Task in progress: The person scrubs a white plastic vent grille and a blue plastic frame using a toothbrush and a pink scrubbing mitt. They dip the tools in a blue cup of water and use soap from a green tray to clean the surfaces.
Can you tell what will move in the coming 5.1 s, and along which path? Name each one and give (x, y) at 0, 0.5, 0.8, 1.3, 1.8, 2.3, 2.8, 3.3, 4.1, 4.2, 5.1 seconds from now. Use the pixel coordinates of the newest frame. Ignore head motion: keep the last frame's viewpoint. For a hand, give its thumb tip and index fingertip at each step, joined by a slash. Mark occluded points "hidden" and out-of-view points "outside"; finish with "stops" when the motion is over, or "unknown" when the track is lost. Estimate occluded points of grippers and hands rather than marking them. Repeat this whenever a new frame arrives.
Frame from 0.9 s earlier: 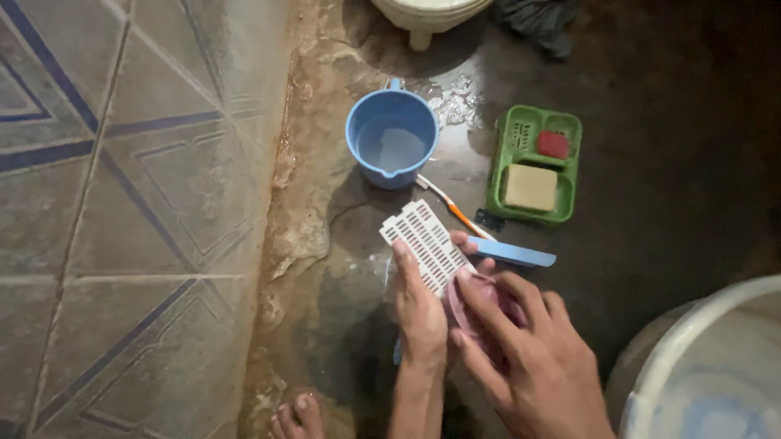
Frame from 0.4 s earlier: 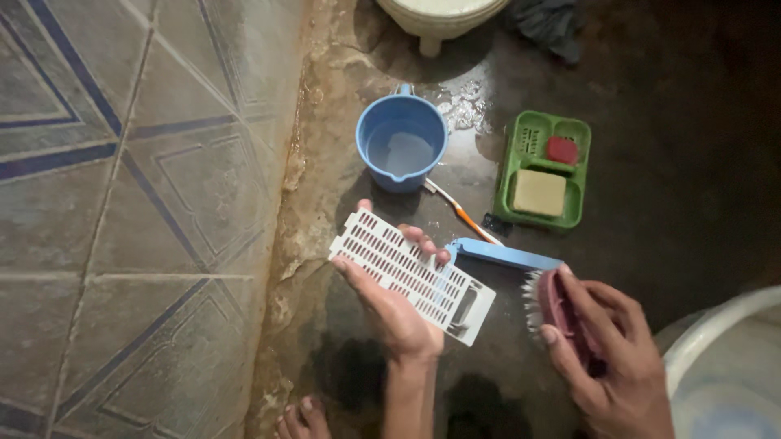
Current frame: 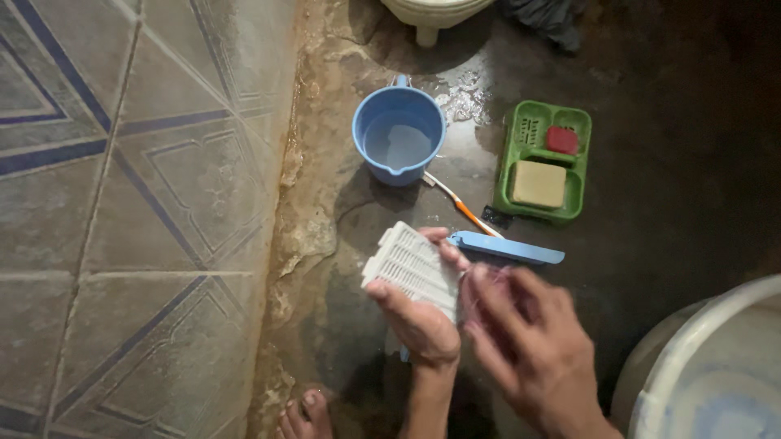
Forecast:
white plastic vent grille: (417, 273) (408, 280) (383, 280) (346, 271) stops
pink scrubbing brush: (498, 307) (493, 320) (467, 344) (518, 324) (542, 321) (563, 319) (542, 321) (533, 319) (533, 306) (541, 284) (483, 350)
blue hinged plastic frame: (464, 241) (464, 241) (464, 241) (464, 241) (462, 232) (477, 261) (490, 258) (523, 250) (532, 246) (537, 237) (472, 267)
left hand: (353, 290)/(431, 237) (335, 294)/(416, 245) (320, 266)/(364, 236) (328, 265)/(290, 269) (439, 287)/(423, 265) (451, 294)/(447, 246) (486, 279)/(462, 249) (508, 288)/(484, 240) (486, 258)/(526, 257) (495, 260)/(539, 270) (443, 274)/(479, 270)
right hand: (479, 330)/(483, 273) (467, 350)/(470, 296) (460, 362)/(469, 303) (547, 299)/(522, 280) (581, 302)/(548, 278) (604, 304)/(578, 270) (571, 306)/(552, 271) (545, 321)/(563, 268) (517, 314)/(546, 267) (529, 289)/(557, 242) (461, 354)/(470, 304)

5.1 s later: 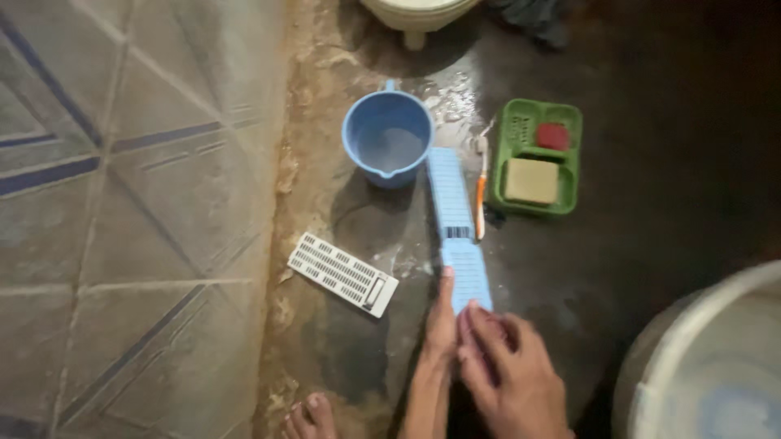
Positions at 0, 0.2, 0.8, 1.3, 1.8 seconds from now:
pink scrubbing brush: (482, 344) (497, 257) (511, 275) (492, 329) (519, 268)
blue hinged plastic frame: (464, 259) (480, 257) (481, 253) (483, 251) (492, 257)
left hand: (443, 270)/(479, 267) (467, 277)/(496, 273) (466, 270)/(500, 265) (458, 259)/(494, 260) (468, 265)/(502, 260)
right hand: (460, 349)/(468, 299) (484, 269)/(496, 229) (490, 281)/(500, 238) (475, 346)/(469, 299) (506, 304)/(491, 253)

